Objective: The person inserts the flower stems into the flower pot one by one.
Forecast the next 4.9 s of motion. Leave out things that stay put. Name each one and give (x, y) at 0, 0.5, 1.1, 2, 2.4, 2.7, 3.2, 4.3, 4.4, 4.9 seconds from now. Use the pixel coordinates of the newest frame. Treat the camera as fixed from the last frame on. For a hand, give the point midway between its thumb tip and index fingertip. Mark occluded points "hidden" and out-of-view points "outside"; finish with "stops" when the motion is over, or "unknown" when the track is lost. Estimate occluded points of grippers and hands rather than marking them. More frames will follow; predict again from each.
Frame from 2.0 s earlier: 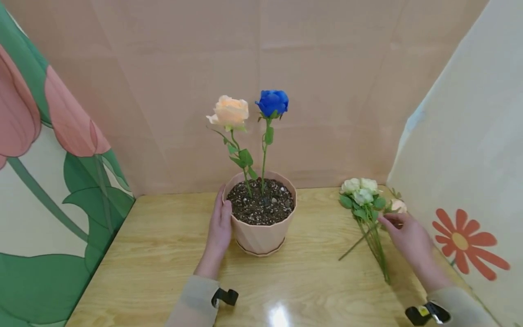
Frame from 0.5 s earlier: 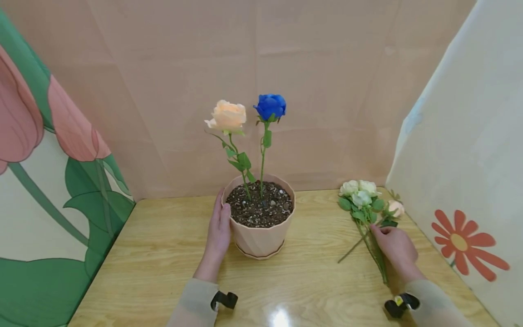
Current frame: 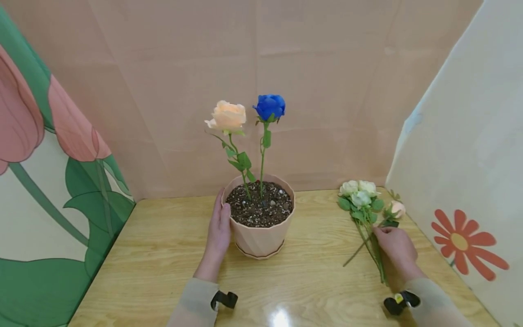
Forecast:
peach rose with dark stem: (376, 230) (381, 231) (381, 205) (352, 159) (340, 141) (325, 130) (291, 138) (277, 150) stops
right hand: (387, 230) (389, 232) (384, 210) (354, 171) (341, 155) (326, 146) (297, 150) (284, 160) stops

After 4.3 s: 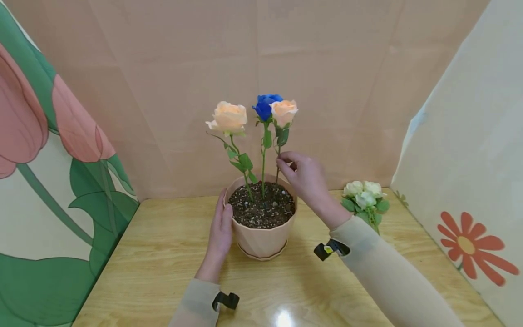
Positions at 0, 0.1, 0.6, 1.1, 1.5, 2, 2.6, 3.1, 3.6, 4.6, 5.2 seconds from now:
right hand: (287, 161) (286, 161) (286, 165) (288, 164) (289, 164) (290, 165) (298, 166) (323, 170) (349, 178) (384, 200) (385, 217)

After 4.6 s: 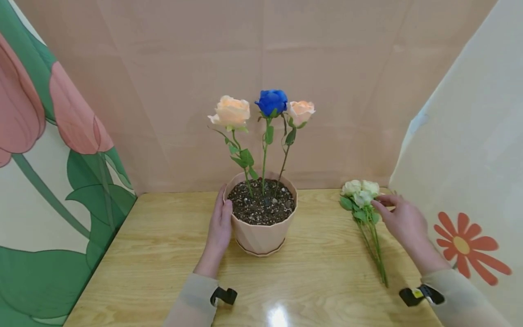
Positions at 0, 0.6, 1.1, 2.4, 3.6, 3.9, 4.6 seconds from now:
light green rose: (371, 224) (371, 224) (371, 224) (370, 228) (369, 211) (366, 199) (363, 174)
right hand: (384, 199) (384, 216) (382, 224) (381, 232) (378, 211) (375, 205) (365, 187)

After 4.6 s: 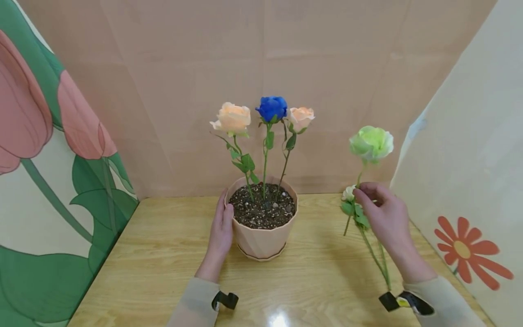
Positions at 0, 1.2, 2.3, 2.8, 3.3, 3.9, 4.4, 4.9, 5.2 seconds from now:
light green rose: (360, 177) (307, 146) (265, 155) (260, 156) (255, 164) stops
right hand: (364, 190) (309, 163) (271, 166) (268, 167) (264, 176) stops

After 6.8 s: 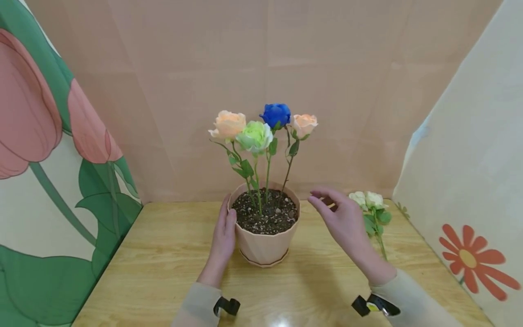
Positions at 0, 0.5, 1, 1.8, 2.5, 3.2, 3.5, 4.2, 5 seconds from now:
white rose: (360, 203) (360, 203) (360, 203) (360, 203) (360, 203) (363, 230) (363, 231) (364, 229) (368, 224)
white rose: (378, 230) (378, 230) (378, 230) (378, 230) (378, 230) (378, 230) (378, 230) (373, 224) (352, 232)
right hand: (321, 196) (355, 201) (371, 205) (377, 223) (378, 235) (377, 240) (377, 241) (379, 239) (375, 229)

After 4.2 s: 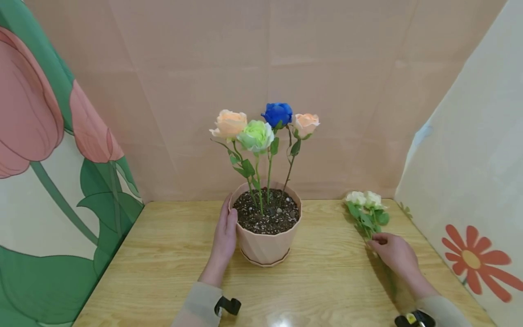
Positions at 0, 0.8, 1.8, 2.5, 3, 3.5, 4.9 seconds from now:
white rose: (367, 231) (364, 224) (354, 182) (338, 149) (307, 141) (292, 153) (275, 165)
white rose: (376, 224) (355, 233) stops
right hand: (381, 239) (378, 230) (364, 207) (338, 183) (307, 177) (291, 183) (284, 193)

